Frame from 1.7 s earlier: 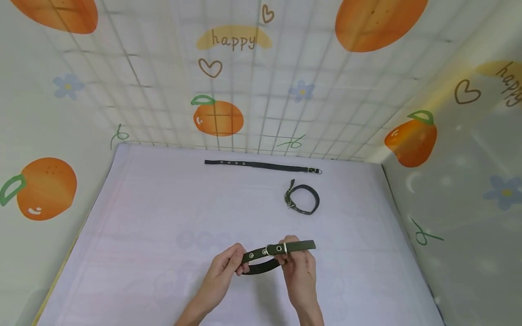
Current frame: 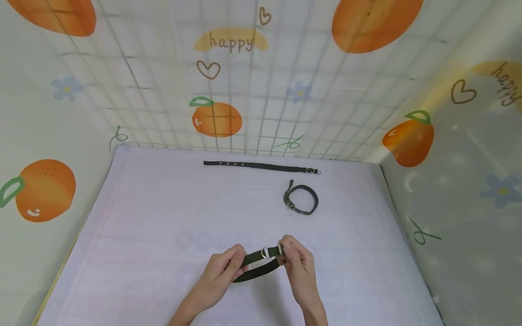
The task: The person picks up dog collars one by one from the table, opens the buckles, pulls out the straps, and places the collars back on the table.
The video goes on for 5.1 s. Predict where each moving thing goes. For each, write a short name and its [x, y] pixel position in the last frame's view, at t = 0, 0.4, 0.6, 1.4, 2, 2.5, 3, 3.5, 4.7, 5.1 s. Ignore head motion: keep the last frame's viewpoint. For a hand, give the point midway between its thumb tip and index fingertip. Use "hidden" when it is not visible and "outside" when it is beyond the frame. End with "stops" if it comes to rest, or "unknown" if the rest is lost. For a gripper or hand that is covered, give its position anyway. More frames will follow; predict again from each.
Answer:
olive green dog collar: [259, 267] [253, 276] [250, 275] [261, 195] [263, 180] [265, 174] stops
left hand: [262, 257] [249, 241] [235, 223] [223, 179] [231, 172] [232, 167] [231, 166] [230, 167] [298, 193] [297, 194]
right hand: [296, 245] [301, 238] [308, 225] [336, 181] [340, 173] [337, 173] [336, 175] [336, 176] [325, 190] [323, 190]

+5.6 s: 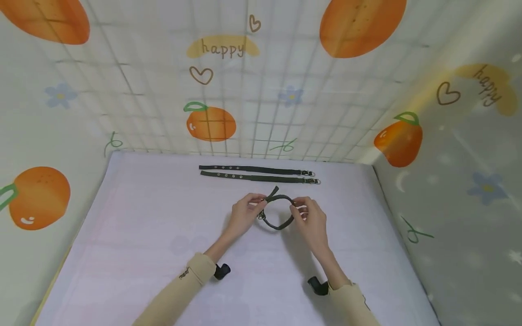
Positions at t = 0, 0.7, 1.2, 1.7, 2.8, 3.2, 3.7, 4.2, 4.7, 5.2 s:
olive green dog collar: [277, 211] [272, 250] [258, 265] [262, 274] [264, 274] [265, 275] [264, 275] [262, 275] [264, 275] [267, 271]
left hand: [282, 198] [281, 246] [268, 260] [274, 266] [272, 262] [273, 269] [261, 258] [265, 260] [275, 263] [280, 267]
right hand: [308, 203] [306, 242] [291, 252] [275, 265] [279, 264] [278, 268] [281, 266] [279, 268] [282, 265] [281, 263]

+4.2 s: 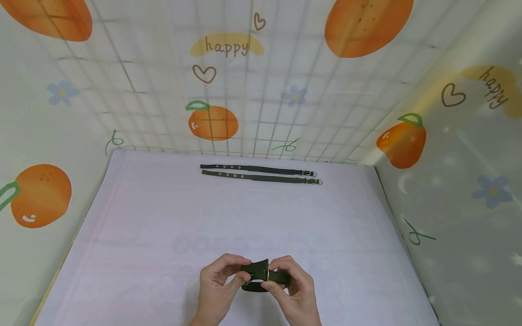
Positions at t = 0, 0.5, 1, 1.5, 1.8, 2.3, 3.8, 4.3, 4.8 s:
left hand: [268, 261] [278, 265] [283, 268] [283, 271] [283, 269] [276, 266] [275, 264] [267, 270] [268, 270]

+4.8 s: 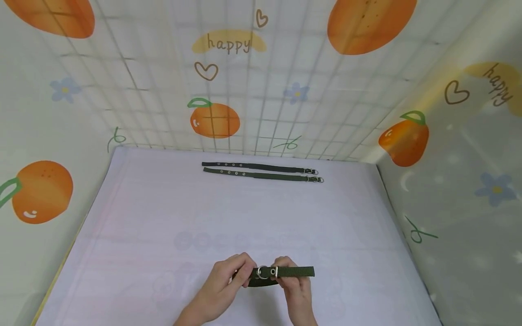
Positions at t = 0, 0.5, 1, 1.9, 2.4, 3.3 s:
olive green dog collar: [265, 276] [263, 277] [261, 281] [259, 268] [259, 223] [261, 190]
left hand: [269, 267] [268, 266] [270, 271] [235, 226] [215, 209] [228, 182]
right hand: [291, 267] [296, 268] [289, 271] [329, 230] [347, 211] [335, 187]

